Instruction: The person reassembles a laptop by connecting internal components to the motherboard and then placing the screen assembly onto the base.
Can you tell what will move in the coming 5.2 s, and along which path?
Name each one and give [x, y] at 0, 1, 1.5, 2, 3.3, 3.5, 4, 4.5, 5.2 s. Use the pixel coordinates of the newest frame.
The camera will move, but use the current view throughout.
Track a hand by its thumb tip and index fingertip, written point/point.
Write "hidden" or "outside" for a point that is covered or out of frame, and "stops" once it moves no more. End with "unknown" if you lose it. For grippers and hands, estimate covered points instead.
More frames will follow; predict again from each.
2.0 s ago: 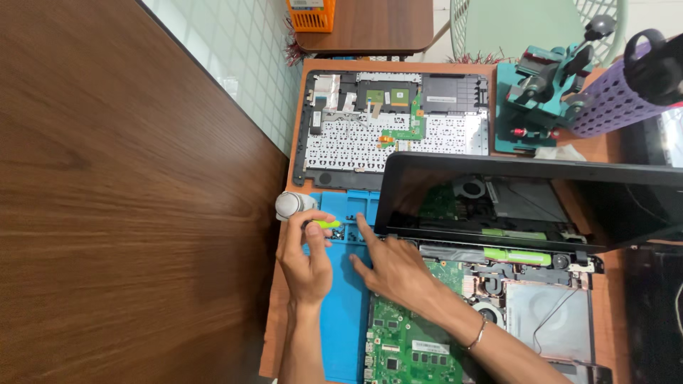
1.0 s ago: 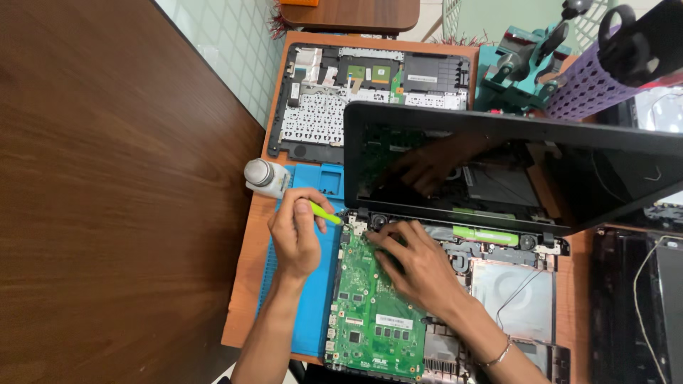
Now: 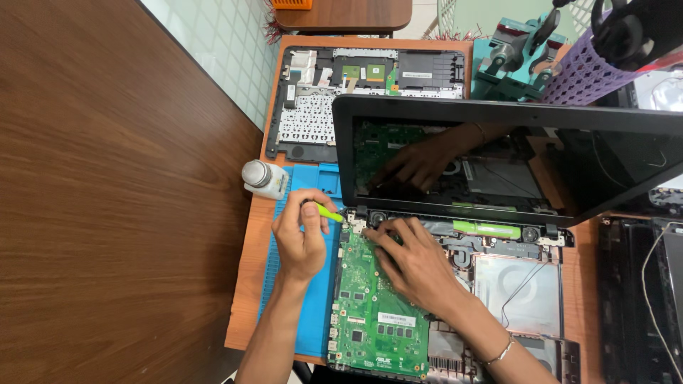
lime green screwdriver with black cap: [326, 212] [337, 215] [338, 212] [338, 211] [347, 214] stops
left hand: [311, 200]/[324, 202] [332, 213]/[344, 198] [346, 210]/[341, 199] [348, 208]/[344, 191] [360, 218]/[347, 206] [357, 214]/[345, 204] [354, 211]/[346, 197] [347, 213]/[346, 204] [345, 208]/[339, 201]

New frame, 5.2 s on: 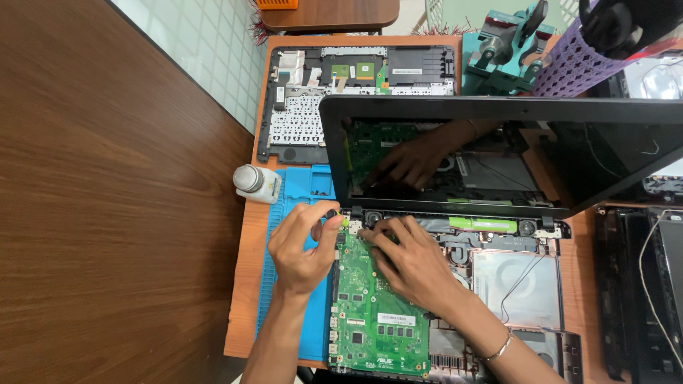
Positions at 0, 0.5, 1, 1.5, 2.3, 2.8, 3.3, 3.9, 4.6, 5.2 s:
left hand: [339, 211]/[332, 205] [338, 209]/[327, 206] [325, 208]/[334, 196] [341, 215]/[330, 208] [331, 223]/[353, 197] [350, 218]/[355, 204] [356, 222]/[353, 204] [343, 217]/[347, 207] [352, 223]/[345, 209] [335, 218]/[348, 193]

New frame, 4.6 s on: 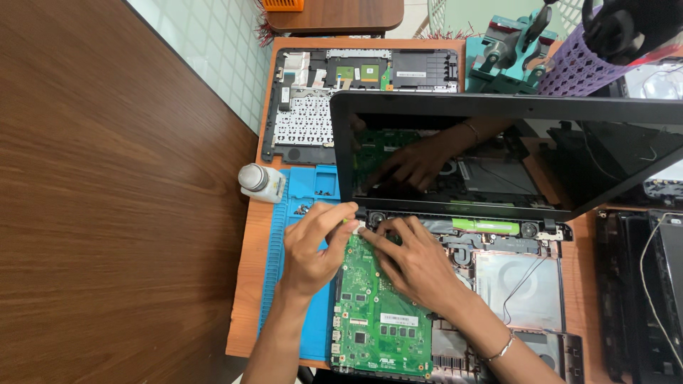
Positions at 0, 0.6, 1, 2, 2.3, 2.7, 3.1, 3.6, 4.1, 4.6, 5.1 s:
left hand: [357, 221]/[350, 208] [341, 216]/[354, 191] [361, 226]/[349, 220] [359, 225]/[351, 214] [365, 229]/[348, 221] [332, 225]/[351, 201] [352, 221]/[342, 216] [343, 231]/[348, 219] [360, 231]/[341, 223] [342, 228]/[356, 211] [365, 236]/[342, 228]

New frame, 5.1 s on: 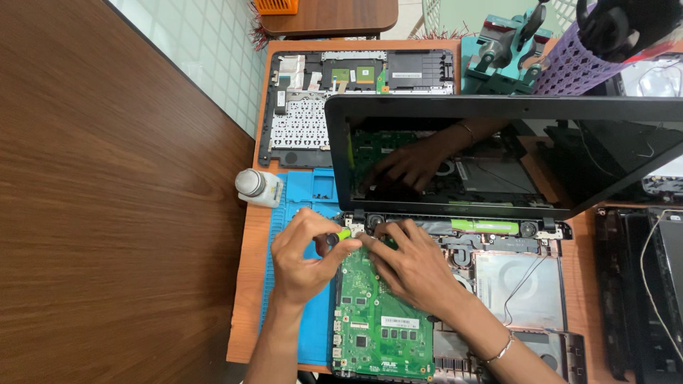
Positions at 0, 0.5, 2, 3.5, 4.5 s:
left hand: [361, 240]/[338, 232] [331, 232]/[350, 223] [343, 231]/[341, 218] [347, 233]/[323, 227] [349, 230]/[328, 224]

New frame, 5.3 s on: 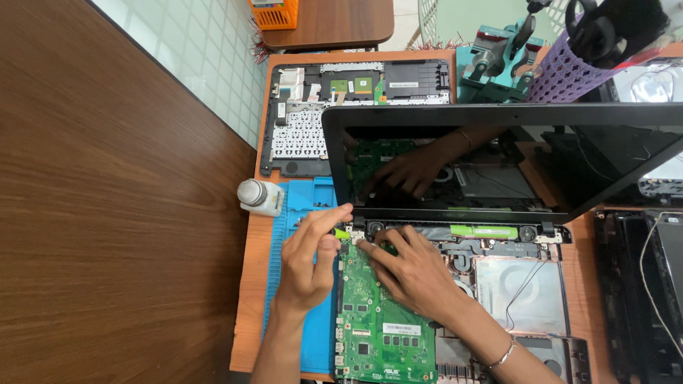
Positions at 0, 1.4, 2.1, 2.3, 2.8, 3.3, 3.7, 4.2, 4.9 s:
lime green screwdriver with black cap: [340, 234] [341, 240] [339, 238] [340, 242] [344, 235] [344, 236] [344, 235] [330, 230] [292, 202]
left hand: [333, 232]/[345, 209] [349, 245]/[344, 232] [346, 236]/[333, 227] [354, 242]/[330, 234] [336, 237]/[344, 228] [335, 240]/[343, 223] [350, 238]/[338, 228] [326, 227]/[318, 217] [277, 206]/[285, 190]
right hand: [377, 270]/[361, 242] [375, 271]/[360, 243] [375, 269]/[360, 243] [376, 271]/[362, 244] [375, 271]/[360, 243] [376, 271]/[360, 243] [375, 271]/[360, 242] [376, 268]/[360, 241] [352, 252]/[346, 219]

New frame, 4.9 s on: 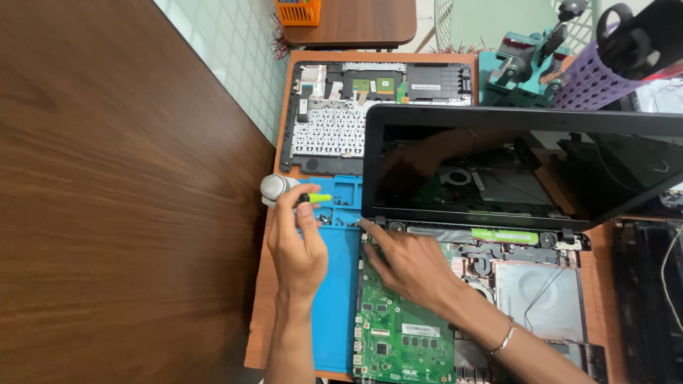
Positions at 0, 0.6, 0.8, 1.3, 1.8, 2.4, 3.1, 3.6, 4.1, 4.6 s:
lime green screwdriver with black cap: [318, 198] [317, 199] [316, 199] [313, 201] [308, 204] [353, 220] [477, 247] [576, 242] [592, 227] [601, 227]
left hand: [304, 202]/[311, 186] [305, 202]/[312, 188] [303, 203]/[310, 188] [299, 202]/[306, 189] [294, 205]/[298, 187] [335, 212]/[337, 202] [463, 241]/[468, 230] [572, 245]/[573, 232] [589, 224]/[590, 211] [595, 224]/[603, 212]
right hand: [371, 252]/[365, 219] [346, 241]/[351, 201] [344, 242]/[354, 201] [345, 240]/[347, 202] [354, 254]/[357, 216] [425, 266]/[420, 240] [574, 264]/[592, 233] [570, 262]/[603, 225] [567, 262]/[600, 226] [566, 260]/[591, 229]

